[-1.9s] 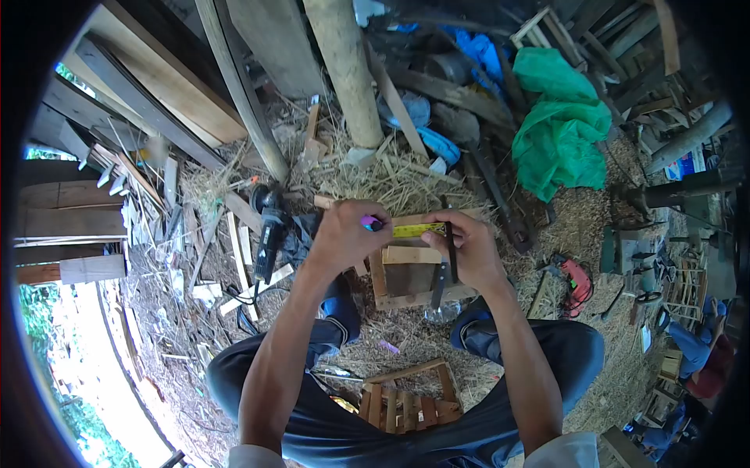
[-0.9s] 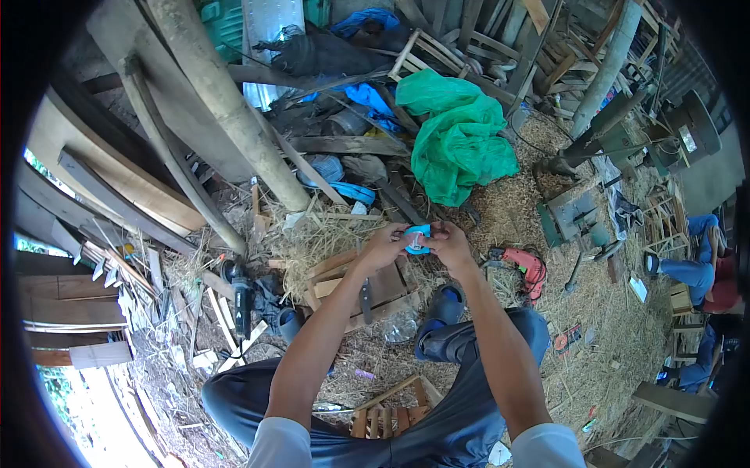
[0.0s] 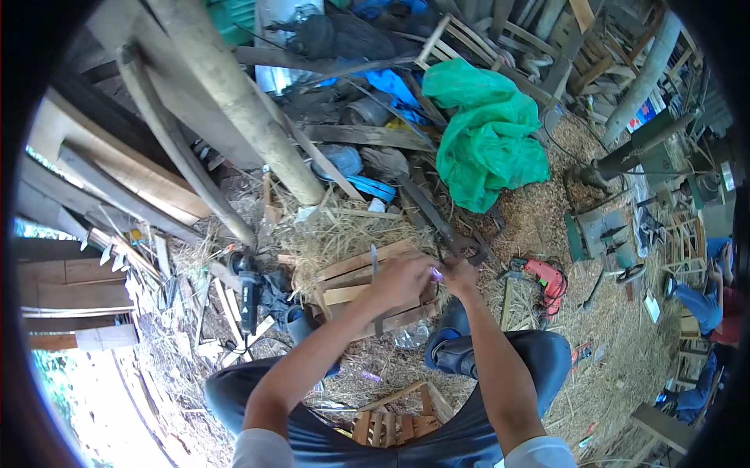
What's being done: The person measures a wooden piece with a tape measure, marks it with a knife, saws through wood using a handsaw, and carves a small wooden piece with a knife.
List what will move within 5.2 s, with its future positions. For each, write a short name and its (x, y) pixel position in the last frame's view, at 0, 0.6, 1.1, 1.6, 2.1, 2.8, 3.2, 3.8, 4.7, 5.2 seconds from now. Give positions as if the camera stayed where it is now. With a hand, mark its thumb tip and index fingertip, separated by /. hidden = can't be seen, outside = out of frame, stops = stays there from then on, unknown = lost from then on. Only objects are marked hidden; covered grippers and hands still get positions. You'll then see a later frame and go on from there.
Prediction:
purple and blue tape measure: (436, 274) (423, 301) (423, 301) (423, 301) (423, 301) (423, 301) (423, 301) (423, 301) (423, 301) hidden
black-handled knife: (375, 271) (375, 271) (375, 292) (382, 267) (339, 231) (333, 291) (379, 264) (396, 247) (380, 249) (340, 281)
small light wooden piece: hidden hidden (344, 286) (251, 311) (284, 303) (285, 326) (300, 315) (295, 325) (291, 319) (265, 282)
left hand: (428, 273)/(434, 268) (343, 312)/(345, 285) (330, 297)/(327, 279) (246, 323)/(262, 306) (271, 301)/(300, 298) (268, 319)/(299, 310) (296, 337)/(298, 316) (279, 331)/(301, 304) (284, 331)/(287, 296) (258, 289)/(269, 263)
right hand: (436, 265)/(444, 269) (425, 295)/(422, 289) (374, 316)/(385, 300) (377, 292)/(389, 279) (311, 301)/(316, 278) (302, 327)/(315, 312) (335, 293)/(350, 295) (305, 322)/(315, 310) (326, 312)/(331, 295) (300, 323)/(305, 302)

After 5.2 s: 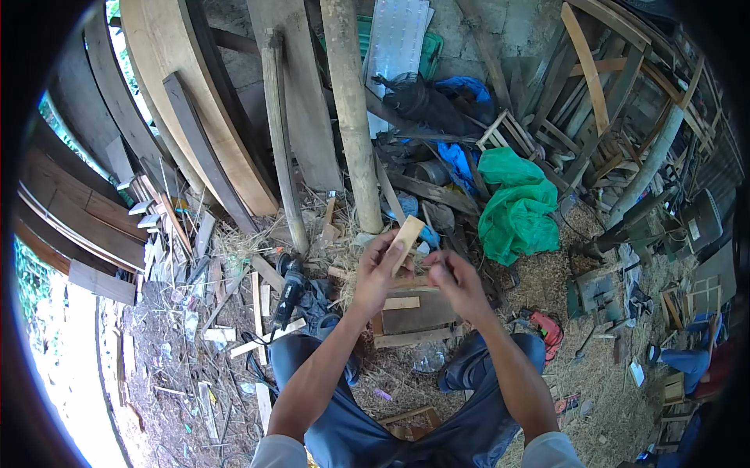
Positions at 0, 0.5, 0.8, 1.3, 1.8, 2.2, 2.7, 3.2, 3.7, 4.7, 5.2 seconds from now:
black-handled knife: (443, 260) (432, 256) (421, 265) (448, 254) (437, 264) (433, 266) stops
small light wooden piece: (403, 243) (418, 263) (415, 262) (408, 270) (414, 278) stops
left hand: (402, 244)/(405, 234) (416, 260)/(418, 253) (420, 275)/(420, 252) (416, 284)/(410, 255) (420, 293)/(413, 259) (419, 293)/(416, 261) (416, 295)/(411, 262) (417, 293)/(412, 261) (416, 293)/(411, 262) (414, 293)/(411, 268) (420, 296)/(418, 267)
right hand: (432, 267)/(428, 262) (441, 267)/(443, 233) (432, 276)/(437, 236) (448, 274)/(439, 245) (446, 287)/(441, 255) (442, 293)/(439, 252) (441, 293)/(436, 253) (440, 290)/(436, 252) (439, 293)/(434, 252) (438, 296)/(433, 252) (435, 299)/(436, 255)

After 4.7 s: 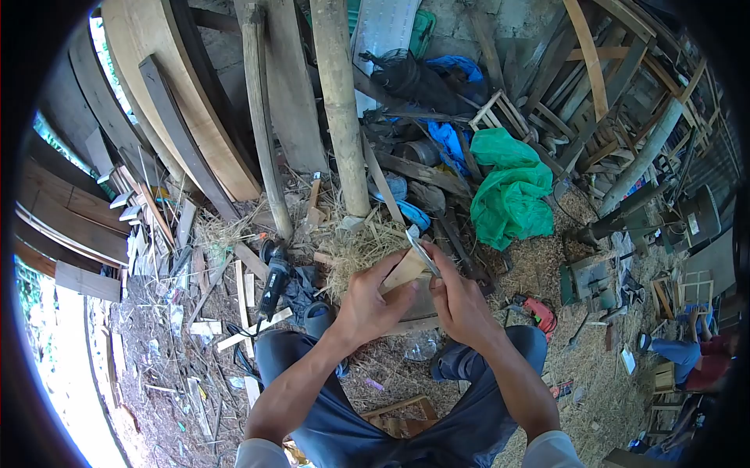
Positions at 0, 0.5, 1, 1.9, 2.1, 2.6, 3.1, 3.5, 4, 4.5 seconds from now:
black-handled knife: (424, 256) (427, 258) (423, 256) (456, 258) (465, 246) (468, 249) (463, 248) (436, 295) (420, 284) (427, 293)
small light wooden piece: (403, 273) (408, 275) (410, 277) (440, 274) (416, 257) (421, 259) (418, 265) (392, 281) (407, 288) (415, 277)
left hand: (411, 287)/(407, 258) (417, 290)/(414, 258) (416, 291)/(415, 262) (441, 291)/(440, 267) (428, 274)/(420, 247) (420, 274)/(420, 247) (417, 265)/(418, 243) (391, 277)/(390, 272) (399, 281)/(398, 284) (406, 276)/(403, 268)
right hand: (437, 289)/(432, 241) (433, 292)/(434, 244) (424, 295)/(433, 249) (453, 291)/(463, 255) (463, 281)/(473, 242) (462, 268)/(458, 237) (438, 275)/(438, 246) (431, 299)/(435, 291) (430, 303)/(437, 279) (436, 284)/(429, 282)

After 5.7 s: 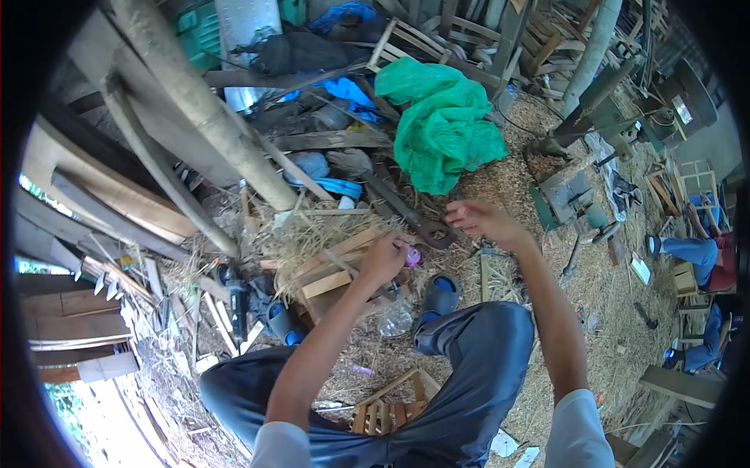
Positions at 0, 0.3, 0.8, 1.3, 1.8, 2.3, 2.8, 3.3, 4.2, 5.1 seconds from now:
black-handled knife: (343, 266) (343, 266) (343, 266) (343, 266) (346, 271) (383, 242) (390, 248) stops
small light wooden piece: hidden hidden hidden hidden (387, 291) (406, 279) (366, 266) (374, 262) (383, 260) (384, 259)
handsaw with dark handle: (405, 211) (406, 211) (412, 199) (377, 195) (407, 194) (412, 193) (387, 238) (396, 267) (386, 266) (389, 268)
left hand: (406, 247)/(402, 239) (432, 231)/(432, 236) (356, 275)/(351, 253) (328, 291)/(327, 277) (377, 301)/(382, 280) (391, 275)/(397, 271) (369, 278)/(368, 259) (371, 250)/(366, 234) (374, 260)/(365, 244) (379, 262)/(370, 237)
right hand: (461, 214)/(450, 209) (442, 253)/(435, 234) (430, 211)/(436, 216) (385, 249)/(396, 242) (410, 233)/(418, 231) (414, 228)/(419, 228) (407, 290)/(412, 313) (407, 307)/(414, 328) (396, 313)/(405, 318) (392, 313)/(405, 326)

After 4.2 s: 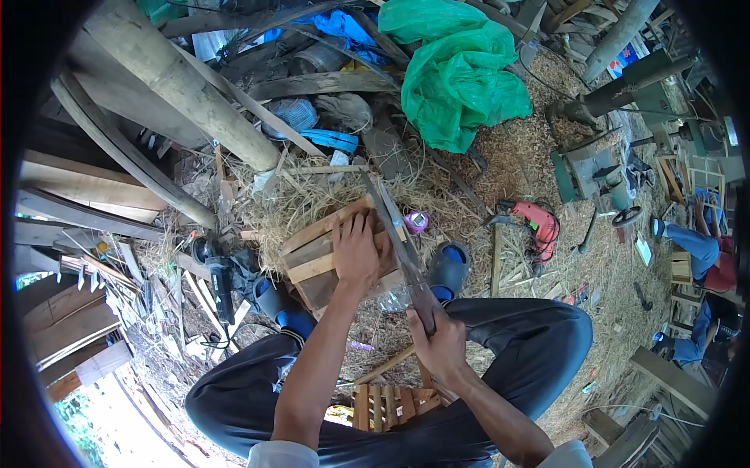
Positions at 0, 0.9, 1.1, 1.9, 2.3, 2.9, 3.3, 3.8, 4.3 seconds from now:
handsaw with dark handle: (400, 252) (404, 256) (403, 250) (398, 233) (405, 248) (414, 269) (413, 262) (408, 250) (412, 260)
right hand: (413, 313)/(423, 316) (411, 317)/(424, 329) (411, 314)/(427, 325) (409, 287)/(420, 298) (417, 306)/(424, 319) (421, 329)/(431, 343) (415, 316)/(420, 333) (414, 293)/(417, 302) (415, 319)/(422, 334)

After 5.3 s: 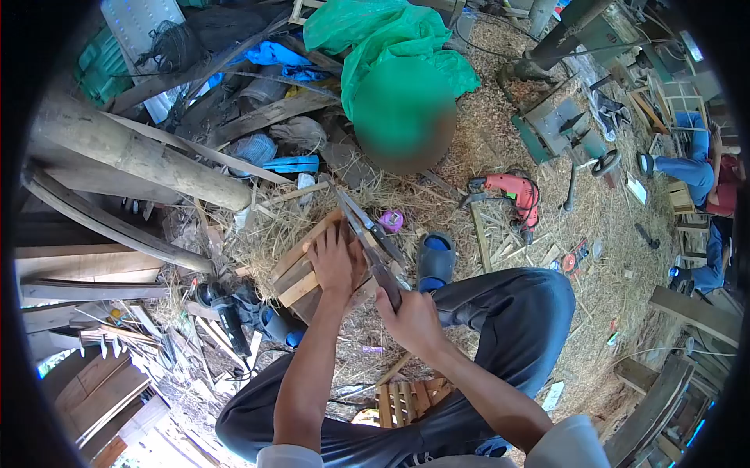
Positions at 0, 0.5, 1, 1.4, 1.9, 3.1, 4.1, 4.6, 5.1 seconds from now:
handsaw with dark handle: (371, 250) (383, 277) (376, 262) (370, 250) (383, 275) (388, 284) (393, 293) (379, 278) (407, 288)
right hand: (382, 292)/(395, 307) (398, 326)/(411, 339) (384, 300)/(394, 312) (381, 297)/(395, 315) (391, 320)/(406, 337) (397, 321)/(409, 333) (402, 331)/(411, 346) (395, 332)/(409, 346) (424, 325)/(440, 343)

